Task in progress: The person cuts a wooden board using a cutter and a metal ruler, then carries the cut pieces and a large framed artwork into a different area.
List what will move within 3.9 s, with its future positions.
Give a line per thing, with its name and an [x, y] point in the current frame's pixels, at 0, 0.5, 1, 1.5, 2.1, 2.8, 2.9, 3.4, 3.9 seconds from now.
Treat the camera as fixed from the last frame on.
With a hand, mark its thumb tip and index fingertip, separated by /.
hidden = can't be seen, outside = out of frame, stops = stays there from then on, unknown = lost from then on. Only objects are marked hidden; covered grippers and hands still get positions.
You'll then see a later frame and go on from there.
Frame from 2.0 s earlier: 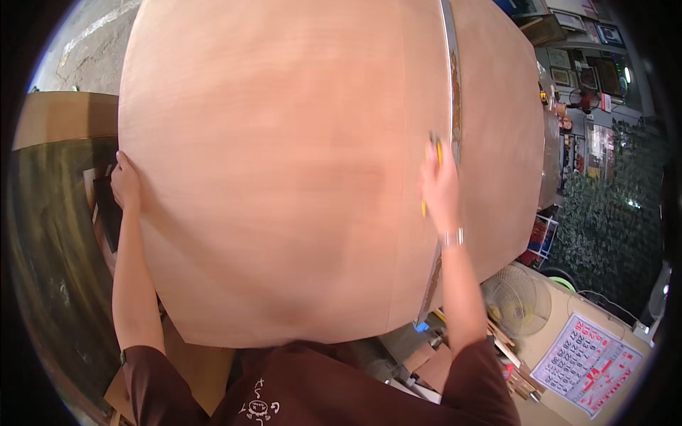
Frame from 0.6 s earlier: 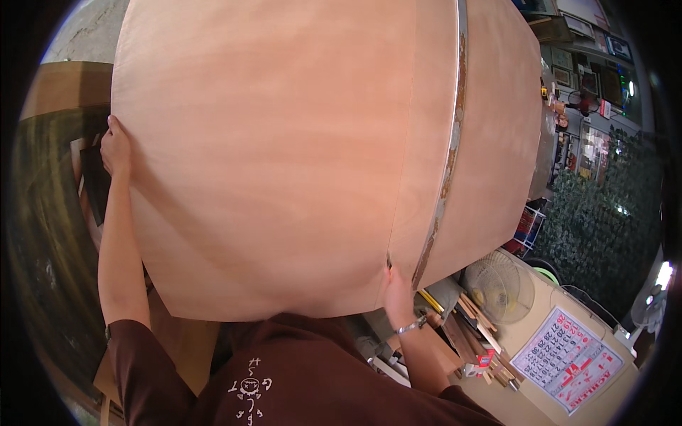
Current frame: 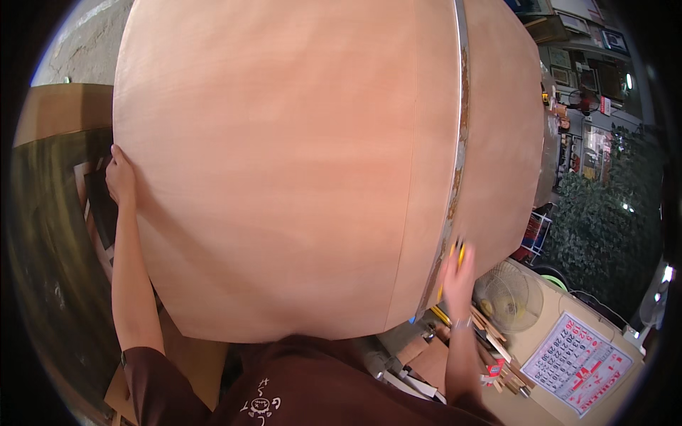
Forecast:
yellow utility cutter: [457, 261] [422, 20] [424, 20] [427, 131] [395, 317] [433, 261] [415, 232] [394, 305] [387, 393]
smaller plywood panel with sticker: [261, 144] [260, 136] [263, 135] [262, 134] [260, 146] [248, 126] [250, 126] [249, 126] [245, 119]
right hand: [454, 251]/[456, 246] [421, 12]/[419, 11] [427, 17]/[424, 17] [417, 117]/[421, 123] [391, 319]/[398, 318] [426, 262]/[431, 261] [413, 233]/[418, 235] [393, 309]/[397, 308] [386, 395]/[390, 392]

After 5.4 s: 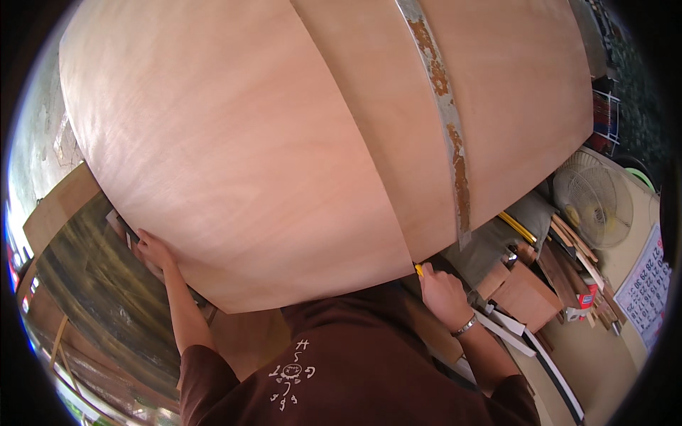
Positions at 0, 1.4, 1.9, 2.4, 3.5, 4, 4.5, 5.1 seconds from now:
yellow utility cutter: [420, 273] [412, 299] [316, 271] [309, 223] [92, 17] hidden hidden hidden
smaller plywood panel with sticker: [213, 122] [217, 102] [238, 49] stops
left hand: [139, 231]/[147, 238] [173, 253]/[171, 246] [203, 255]/[210, 240] [156, 266]/[160, 267] [52, 87]/[60, 88] unknown
right hand: [422, 279]/[429, 275] [405, 298]/[408, 300] [301, 272]/[317, 270] [288, 221]/[310, 216] [86, 18]/[92, 22] unknown

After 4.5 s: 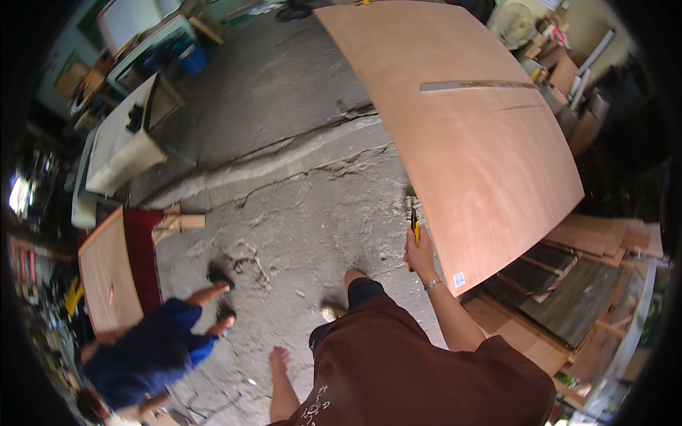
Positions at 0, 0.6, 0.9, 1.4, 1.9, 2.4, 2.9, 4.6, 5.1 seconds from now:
yellow utility cutter: [416, 232] [427, 167] [439, 149] [477, 123] [480, 124] [464, 120] [399, 139] [426, 131] [387, 149]
larger plywood sheet: [437, 48] [437, 48] [418, 64] [413, 66] [412, 64] [413, 63] [409, 67] [417, 60] [415, 57]
left hand: [274, 343]/[281, 345] [323, 115]/[328, 128] [361, 98]/[367, 112] [362, 81]/[371, 108] stops
right hand: [410, 230]/[411, 236] [428, 161]/[428, 164] [439, 144]/[441, 148] [477, 119]/[478, 125] [481, 121]/[481, 126] [463, 118]/[462, 124] [396, 137]/[398, 141] [423, 129]/[424, 133] [383, 145]/[384, 149]

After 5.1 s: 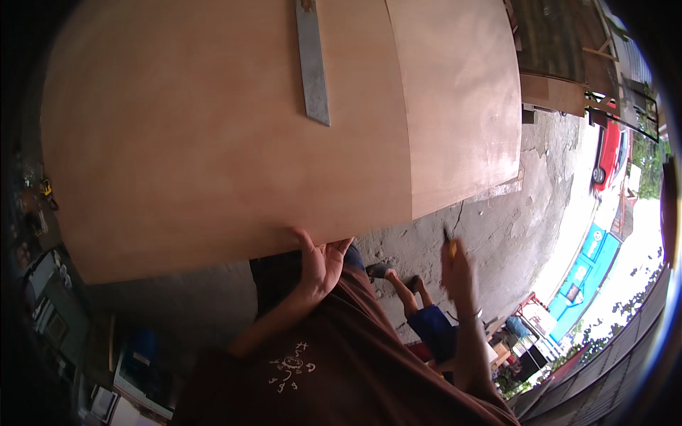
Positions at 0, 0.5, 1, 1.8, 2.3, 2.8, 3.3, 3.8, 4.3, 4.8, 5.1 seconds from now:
yellow utility cutter: [451, 246] [394, 14] [411, 55] [446, 306] [431, 265] [471, 218] [483, 204] [487, 209] [511, 152] [502, 162] [492, 201]
long rusty metal ruler: [307, 16] [307, 16] [307, 16] [307, 16] [307, 16] [307, 16] [307, 16] [307, 16] [307, 16] [307, 16] outside
smaller plywood panel with sticker: [461, 53] [461, 53] [461, 53] [461, 53] [461, 53] [461, 53] [518, 84] [518, 76] [462, 55] [443, 59] [430, 75]
larger plywood sheet: [199, 85] [201, 79] [203, 80] [192, 59] [182, 54] [188, 51] [189, 36] [160, 57] stops
left hand: [294, 230]/[330, 211] [293, 232]/[331, 214] [293, 230]/[329, 212] [279, 218]/[311, 203] [263, 211]/[291, 204] [260, 215]/[273, 214] [289, 208]/[298, 223] [418, 218]/[411, 212] [365, 209]/[359, 205] [329, 197]/[323, 199] [299, 92]/[278, 91]
right hand: [444, 248]/[445, 246] [390, 15]/[397, 17] [409, 51]/[408, 55] [440, 302]/[443, 309] [424, 260]/[425, 266] [471, 203]/[466, 206] [486, 189]/[484, 195] [488, 196]/[487, 200] [510, 149]/[506, 152] [495, 161]/[495, 167] [485, 199]/[485, 205]

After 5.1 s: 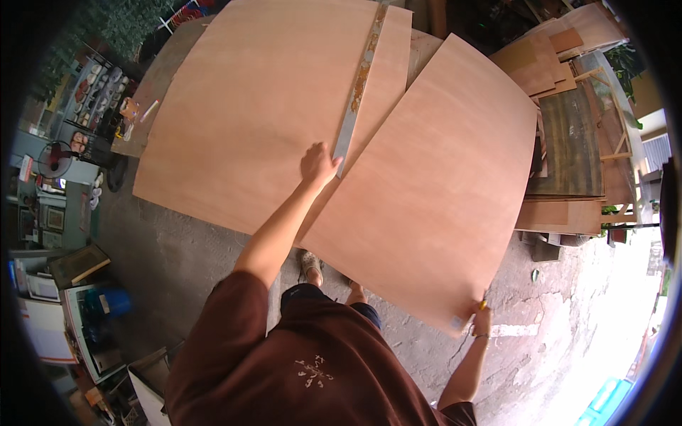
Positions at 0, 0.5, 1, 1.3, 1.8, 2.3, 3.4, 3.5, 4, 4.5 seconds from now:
yellow utility cutter: [483, 306] [455, 308] [400, 285] [322, 273] [335, 270] [284, 279] [270, 290] stops
long rusty metal ruler: [361, 80] [326, 76] [286, 93] [253, 133] [270, 160] [272, 154] [268, 153] [267, 154] [267, 157] [267, 160]
smaller plywood panel with sticker: [437, 176] [418, 180] [386, 167] [355, 156] [342, 150] [331, 149] [286, 142] stops
left hand: [337, 158]/[325, 153] [297, 139]/[288, 133] [245, 172]/[235, 179] [234, 239]/[227, 233] [257, 258]/[250, 262] [222, 242]/[221, 246] [264, 157]/[266, 114] stops
right hand: [476, 302]/[475, 309] [445, 306]/[447, 312] [389, 282]/[391, 288] [310, 272]/[312, 275] [325, 268]/[328, 271] [278, 283]/[289, 278] [267, 286]/[277, 280] [265, 285]/[277, 282] stops

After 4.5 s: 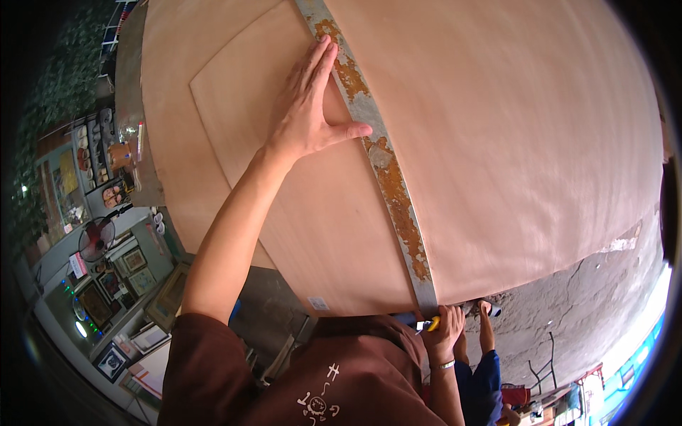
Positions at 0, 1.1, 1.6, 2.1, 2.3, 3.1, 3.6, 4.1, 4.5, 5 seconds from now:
yellow utility cutter: [430, 324] [430, 325] [432, 325] [431, 324] [433, 323] [383, 41] [346, 0] [360, 27] [406, 139] [438, 272]
long rusty metal ruler: [373, 130] [369, 139] [375, 138] [368, 136] [372, 134] [391, 106] [395, 116] [401, 120] [409, 120] [408, 120]
right hand: [418, 313]/[438, 308] [419, 315]/[436, 308] [421, 312]/[438, 308] [420, 312]/[436, 308] [421, 312]/[437, 308] [376, 37]/[378, 25] outside/[340, 1] [354, 32]/[360, 30] [408, 146]/[403, 128] [439, 275]/[444, 254]

